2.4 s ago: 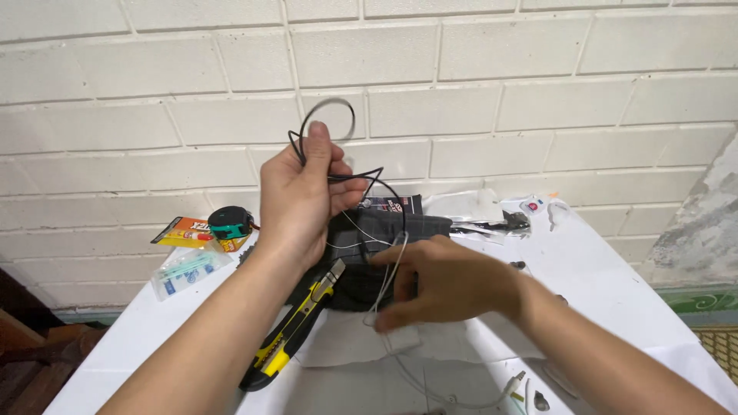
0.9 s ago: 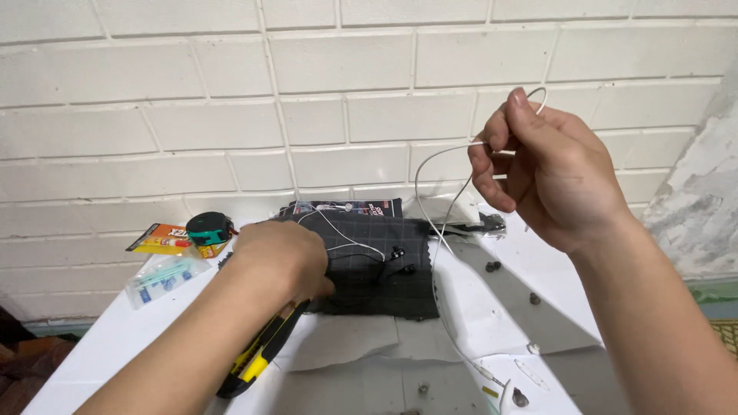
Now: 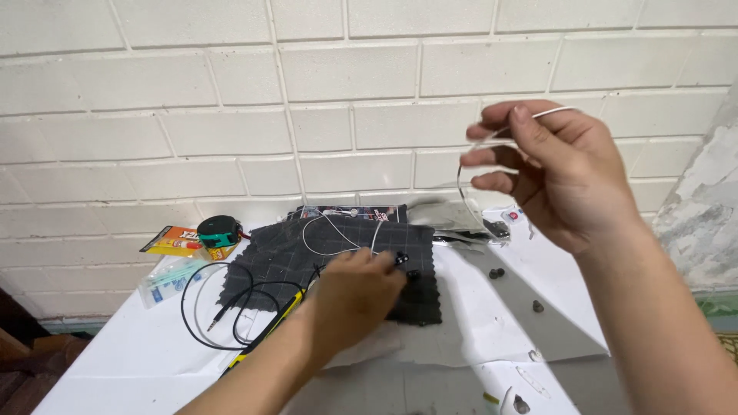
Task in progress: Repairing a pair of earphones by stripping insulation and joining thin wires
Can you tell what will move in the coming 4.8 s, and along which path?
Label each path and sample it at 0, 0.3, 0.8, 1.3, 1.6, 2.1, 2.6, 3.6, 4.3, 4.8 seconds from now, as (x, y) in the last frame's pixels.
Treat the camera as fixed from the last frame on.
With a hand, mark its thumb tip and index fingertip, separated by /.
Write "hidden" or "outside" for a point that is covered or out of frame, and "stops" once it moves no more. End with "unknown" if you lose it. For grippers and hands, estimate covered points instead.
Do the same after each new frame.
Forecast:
white earphone cable: (467, 167) (431, 203) (405, 251) (393, 265) (394, 268) (394, 276) (410, 271) (414, 271) (404, 279) (402, 284)
small white plastic microphone housing: (530, 380) (530, 380) (530, 380) (530, 380) (530, 380) (530, 380) (530, 380) (530, 380) (428, 289) (436, 270)
left hand: (374, 289)/(384, 297) (405, 276)/(427, 260) (385, 274)/(414, 277) (394, 298)/(366, 284) (404, 308)/(403, 294) (395, 304)/(415, 331) (383, 299)/(404, 304) (383, 327)/(402, 308) (384, 321)/(404, 299) (371, 308)/(388, 286)
right hand: (511, 116)/(489, 122) (444, 162)/(425, 172) (406, 214)/(392, 224) (394, 237)/(383, 245) (390, 246)/(391, 279) (452, 316)/(470, 338) (499, 207)/(504, 245) (530, 360)/(527, 349) (433, 287)/(428, 290) (443, 269)/(444, 261)

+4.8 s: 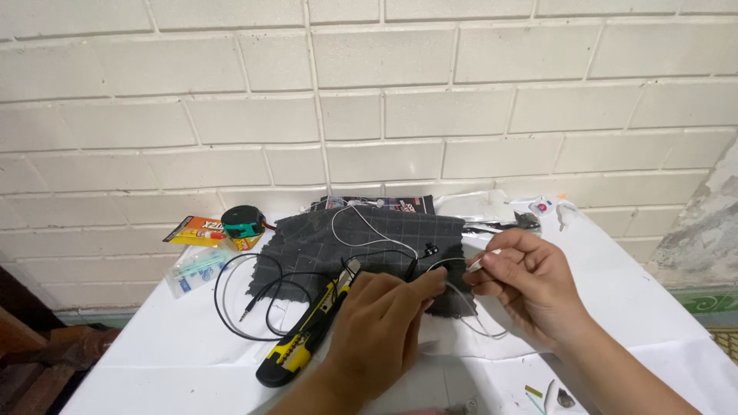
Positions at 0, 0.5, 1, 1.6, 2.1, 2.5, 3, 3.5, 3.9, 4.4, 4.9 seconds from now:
white earphone cable: (450, 274) (437, 275) (431, 268) (435, 266) (438, 268) (441, 268) (442, 268) (443, 268) (490, 334) stops
small white plastic microphone housing: (481, 261) (481, 287) (478, 306) (474, 325) (475, 309) (506, 306) (492, 321) (487, 319) (537, 251) (592, 211) (571, 215)
left hand: (425, 299)/(444, 275) (433, 308)/(449, 298) (437, 315)/(455, 303) (448, 319)/(467, 317) (443, 303)/(461, 298) (467, 317)/(468, 309) (468, 322)/(474, 310) (466, 319)/(474, 309) (376, 279)/(396, 262) (515, 398)/(544, 401) (534, 367)/(576, 369)
right hand: (488, 261)/(488, 252) (495, 281)/(485, 274) (497, 307)/(485, 299) (480, 328)/(475, 338) (478, 311)/(479, 295) (530, 315)/(523, 306) (509, 330)/(516, 317) (511, 317)/(507, 310) (547, 260)/(550, 241) (595, 211)/(602, 205) (563, 218)/(567, 205)

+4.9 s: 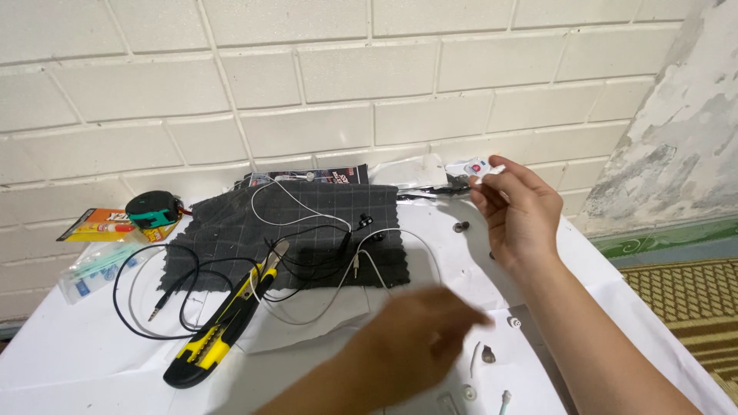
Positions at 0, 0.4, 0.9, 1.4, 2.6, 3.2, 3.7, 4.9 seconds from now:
small white plastic microphone housing: (491, 172) (451, 193) (418, 220) (411, 221) (403, 238) (410, 232) (391, 230) (393, 235)
left hand: (455, 330)/(492, 327) (422, 289)/(431, 273) (411, 286)/(414, 251) (400, 253)/(398, 217) (385, 240)/(398, 227) (388, 225)/(402, 226) (370, 229)/(394, 215) (386, 244)/(384, 239)
right hand: (485, 176)/(489, 162) (452, 190)/(447, 181) (421, 217)/(412, 202) (411, 229)/(405, 215) (410, 243)/(400, 225) (416, 232)/(409, 214) (407, 232)/(403, 216) (400, 245)/(398, 225)

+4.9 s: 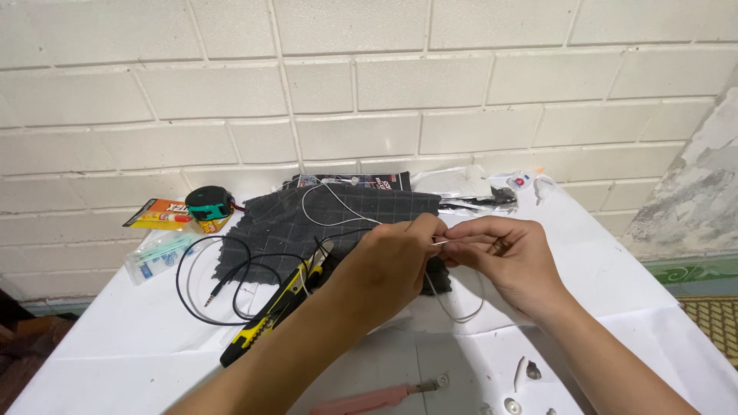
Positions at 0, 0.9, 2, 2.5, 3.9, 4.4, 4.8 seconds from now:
small white plastic microphone housing: (441, 242) (435, 249) (426, 272) (432, 268) (501, 196) (496, 203) (465, 242)
pink-handled tracing wheel tool: (374, 399) (374, 399) (374, 399) (374, 399) (374, 399) outside outside
left hand: (433, 251)/(432, 246) (432, 258)/(442, 246) (432, 282)/(430, 265) (431, 274)/(432, 260) (484, 354)/(532, 361) (455, 359)/(473, 376) (469, 257)/(468, 231)
right hand: (448, 252)/(446, 233) (447, 260)/(439, 243) (446, 268)/(436, 263) (449, 266)/(434, 257) (508, 200)/(515, 202) (500, 209)/(507, 208) (472, 250)/(480, 243)

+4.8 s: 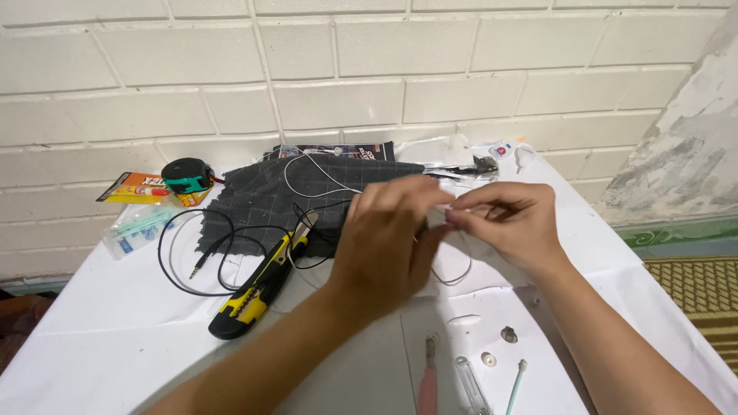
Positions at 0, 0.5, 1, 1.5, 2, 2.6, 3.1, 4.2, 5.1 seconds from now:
small white plastic microphone housing: (443, 210) (459, 219) (476, 216) (473, 215) (476, 214) (492, 222) (489, 229) (474, 240) (469, 215)
left hand: (444, 224)/(444, 198) (442, 215)/(448, 220) (461, 210)/(468, 218) (459, 220)/(467, 212) (452, 213)/(466, 220) (460, 223)/(480, 224) (478, 240)/(479, 244) (471, 236)/(452, 231) (462, 223)/(471, 214)
right hand: (449, 217)/(457, 210) (471, 224)/(461, 217) (495, 211)/(476, 214) (488, 205)/(476, 209) (491, 209)/(473, 209) (494, 238)/(482, 219) (492, 246)/(484, 249) (477, 243)/(473, 241) (474, 216)/(466, 199)

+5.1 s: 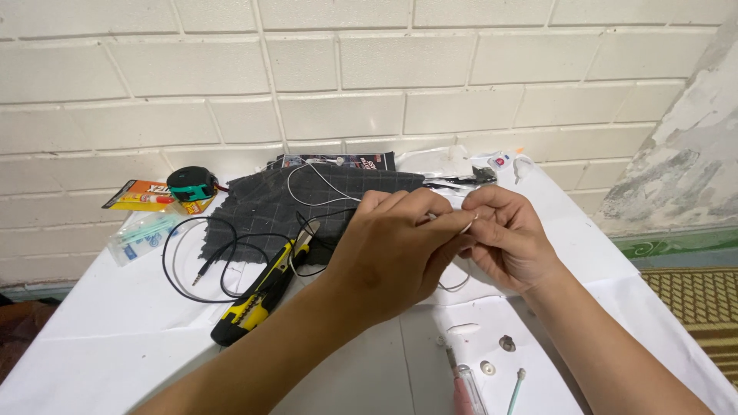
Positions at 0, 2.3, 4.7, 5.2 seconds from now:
small white plastic microphone housing: (469, 225) (440, 205) (424, 206) (431, 191)
left hand: (462, 232)/(472, 224) (519, 353)/(605, 297) unknown
right hand: (475, 225)/(466, 209) (451, 216)/(452, 201) (432, 219)/(434, 209) (440, 195)/(440, 189)

